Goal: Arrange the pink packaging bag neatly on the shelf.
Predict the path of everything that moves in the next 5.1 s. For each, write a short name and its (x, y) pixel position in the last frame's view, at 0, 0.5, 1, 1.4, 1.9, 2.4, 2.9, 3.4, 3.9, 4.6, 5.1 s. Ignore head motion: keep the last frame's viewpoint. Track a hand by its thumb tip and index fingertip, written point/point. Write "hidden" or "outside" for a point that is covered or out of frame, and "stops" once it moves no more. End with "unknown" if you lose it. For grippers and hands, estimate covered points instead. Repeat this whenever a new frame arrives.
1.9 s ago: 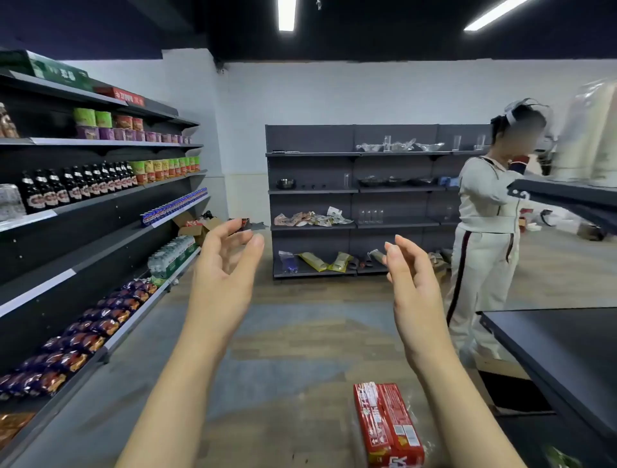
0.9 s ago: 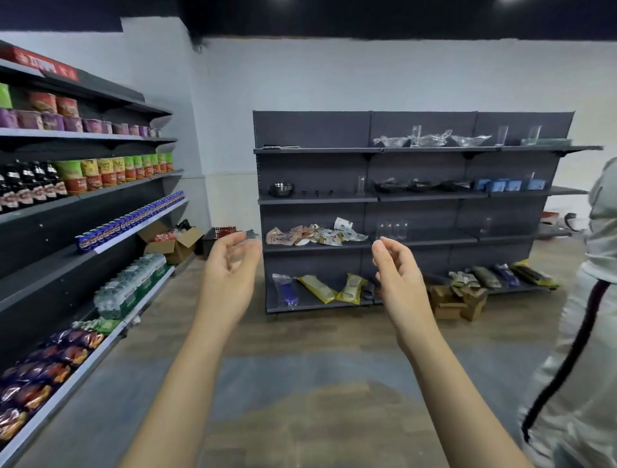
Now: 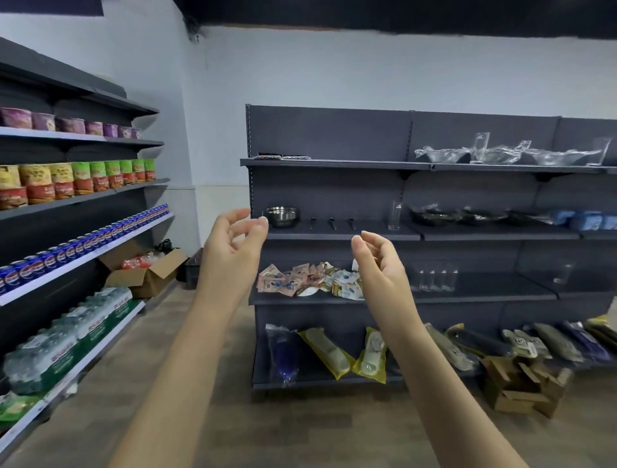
left hand: (264, 215)/(255, 206) (270, 180)/(266, 174) (285, 178)/(281, 174) (297, 175)/(294, 171) (294, 176)/(291, 172) (283, 179)/(281, 176) (286, 207)/(286, 204) (281, 252)/(279, 249) (275, 268)/(271, 263) (268, 264)/(262, 262) (267, 275)/(264, 274)
right hand: (359, 237)/(359, 228) (324, 187)/(328, 183) (319, 179)/(322, 177) (323, 174)/(324, 172) (311, 177)/(312, 175) (301, 181)/(303, 179) (297, 208)/(299, 205) (289, 253)/(289, 250) (280, 270)/(280, 265) (277, 261)/(280, 258) (273, 277)/(280, 271)

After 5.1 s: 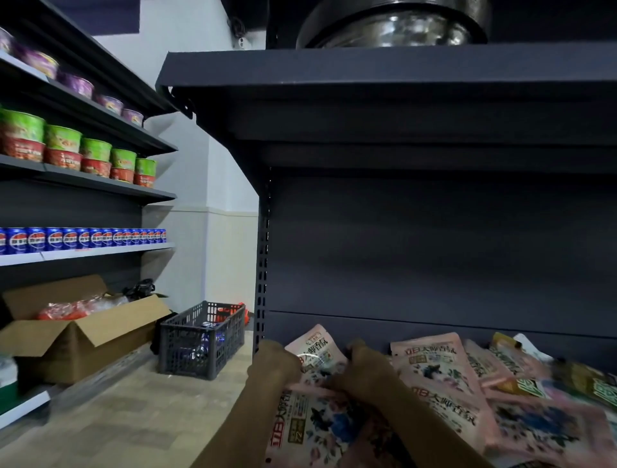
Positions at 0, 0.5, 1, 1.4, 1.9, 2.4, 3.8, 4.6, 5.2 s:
pink floral pouch: (316, 357) (323, 343) (334, 309) (321, 299) (308, 316) (300, 322) (296, 285) stops
pink floral pouch: hidden hidden (291, 379) (291, 379) (291, 379) (291, 379) (281, 392) (294, 354) (299, 347)
left hand: (296, 366)/(287, 361) (289, 330)/(289, 314) (318, 267)/(296, 252) (304, 328)/(298, 328) (295, 337)/(284, 348) (292, 344)/(279, 353) (286, 356)/(274, 365) (292, 364)/(286, 345) (292, 379)/(282, 357)
right hand: (321, 380)/(345, 354) (325, 376)/(346, 367) (332, 331)/(328, 322) (316, 326)/(317, 310) (308, 362)/(321, 349) (301, 367)/(309, 355) (320, 371)/(332, 369) (305, 387)/(322, 362) (304, 381)/(322, 359)

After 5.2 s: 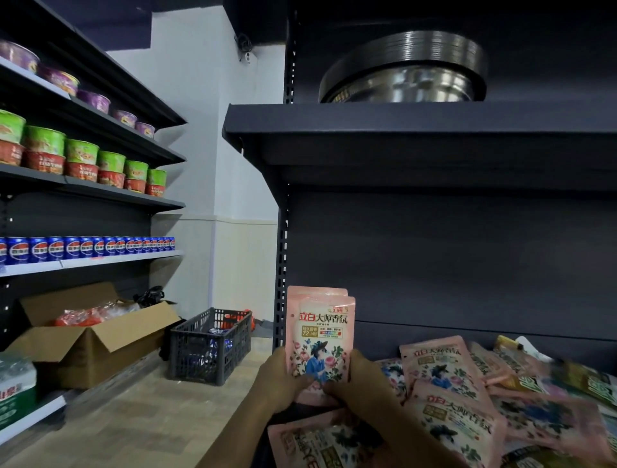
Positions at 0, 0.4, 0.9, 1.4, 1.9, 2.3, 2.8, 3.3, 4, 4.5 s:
pink floral pouch: (323, 347) (319, 345) (319, 298) stops
pink floral pouch: (318, 444) (318, 444) (324, 454) (322, 384) (342, 367) (332, 364) (323, 361) (321, 362) (321, 304) (321, 304)
pink floral pouch: (451, 425) (451, 425) (451, 425) (451, 425) (451, 425) (451, 425) (451, 425) (451, 425) (430, 451) (400, 361)
left hand: (314, 377)/(304, 358) (313, 375)/(302, 353) (335, 425)/(310, 407) (315, 362)/(320, 344) (342, 318)/(347, 255) (317, 429)/(311, 395) (316, 409)/(300, 383) (326, 416)/(296, 384) (457, 460)/(411, 419) (409, 391)/(375, 361)
right hand: (325, 379)/(340, 360) (322, 378)/(340, 359) (353, 388)/(357, 386) (338, 415)/(339, 318) (343, 387)/(338, 372) (330, 387)/(324, 368) (321, 379)/(340, 355) (321, 405)/(340, 365) (459, 397)/(442, 381) (410, 392)/(413, 372)

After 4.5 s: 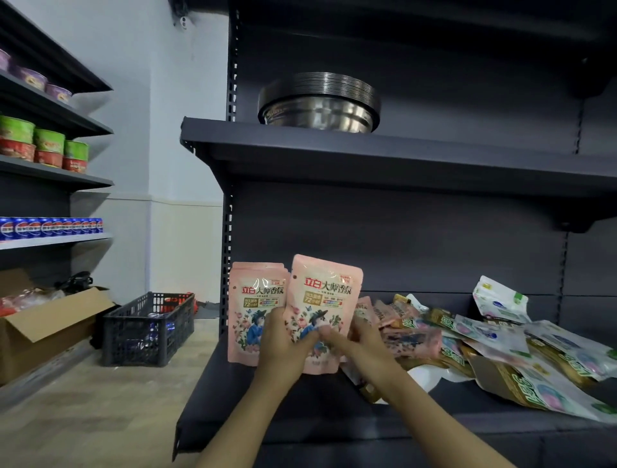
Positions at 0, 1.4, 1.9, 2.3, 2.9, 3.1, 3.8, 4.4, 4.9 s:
pink floral pouch: (321, 314) (256, 323) (261, 325) (262, 320) (262, 280) stops
pink floral pouch: (364, 314) (364, 314) (364, 314) (364, 314) (354, 321) (351, 323) (340, 295) (255, 341) (258, 344)
left hand: (322, 327)/(300, 311) (252, 344)/(244, 320) (253, 348)/(245, 324) (270, 331)/(254, 309) (347, 332)/(330, 330) (362, 339)/(347, 336) (329, 322)/(323, 304) (245, 385)/(244, 357) (244, 387)/(242, 356)
right hand: (321, 327)/(326, 317) (268, 350)/(274, 333) (268, 356)/(275, 339) (306, 343)/(304, 330) (367, 333)/(372, 318) (369, 332)/(374, 320) (334, 333)/(334, 319) (261, 372)/(260, 346) (264, 382)/(266, 349)

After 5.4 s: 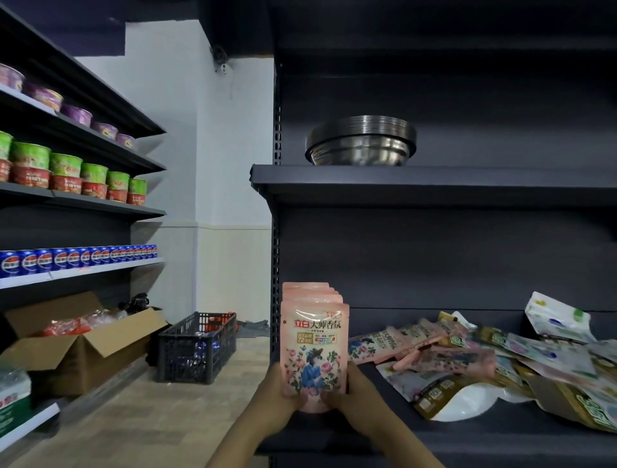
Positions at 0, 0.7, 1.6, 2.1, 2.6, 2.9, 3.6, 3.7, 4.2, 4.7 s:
pink floral pouch: (372, 346) (372, 346) (370, 348) (381, 310) (379, 296) (398, 283) (363, 299) (370, 302) (378, 316) (372, 319)
left hand: (312, 388)/(315, 364) (323, 333)/(303, 322) (395, 359)/(377, 331) (373, 322)/(368, 317) (376, 301)/(370, 295) (409, 289)/(396, 288) (393, 340)/(389, 340) (392, 344)/(395, 345) (371, 345)/(363, 331) (367, 338)/(360, 321)
right hand: (324, 394)/(325, 366) (383, 368)/(374, 352) (418, 325)/(412, 316) (420, 315)/(414, 305) (396, 326)/(393, 298) (387, 309)/(378, 306) (368, 321)/(362, 314) (374, 324)/(368, 318) (392, 335)/(385, 328) (384, 334)/(387, 332)

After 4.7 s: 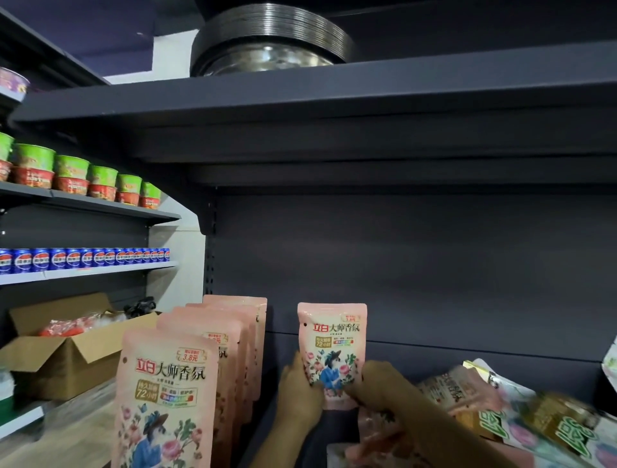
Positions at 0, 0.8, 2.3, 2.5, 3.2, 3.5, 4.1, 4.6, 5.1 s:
pink floral pouch: (332, 355) (334, 305) (334, 305) (334, 305) (334, 305) (334, 305) (334, 305) (334, 305) hidden
pink floral pouch: (384, 423) (390, 415) (339, 341) (330, 350) (332, 365) stops
pink floral pouch: (458, 391) (458, 391) (458, 391) (458, 391) (458, 391) (458, 391) (389, 421) (378, 392) (306, 356)
left hand: (318, 384)/(314, 357) (367, 382)/(354, 393) (340, 380)/(319, 365) (324, 382)/(309, 373) (320, 398)/(310, 384) (320, 400)/(306, 385) (324, 385)/(308, 356) (399, 369)/(376, 372) (356, 379)/(348, 351)
right hand: (344, 380)/(356, 377) (390, 360)/(391, 366) (342, 380)/(353, 363) (337, 386)/(347, 368) (340, 399)/(357, 376) (385, 380)/(384, 372) (436, 394)/(429, 380) (409, 361)/(404, 355) (421, 349)/(423, 302)

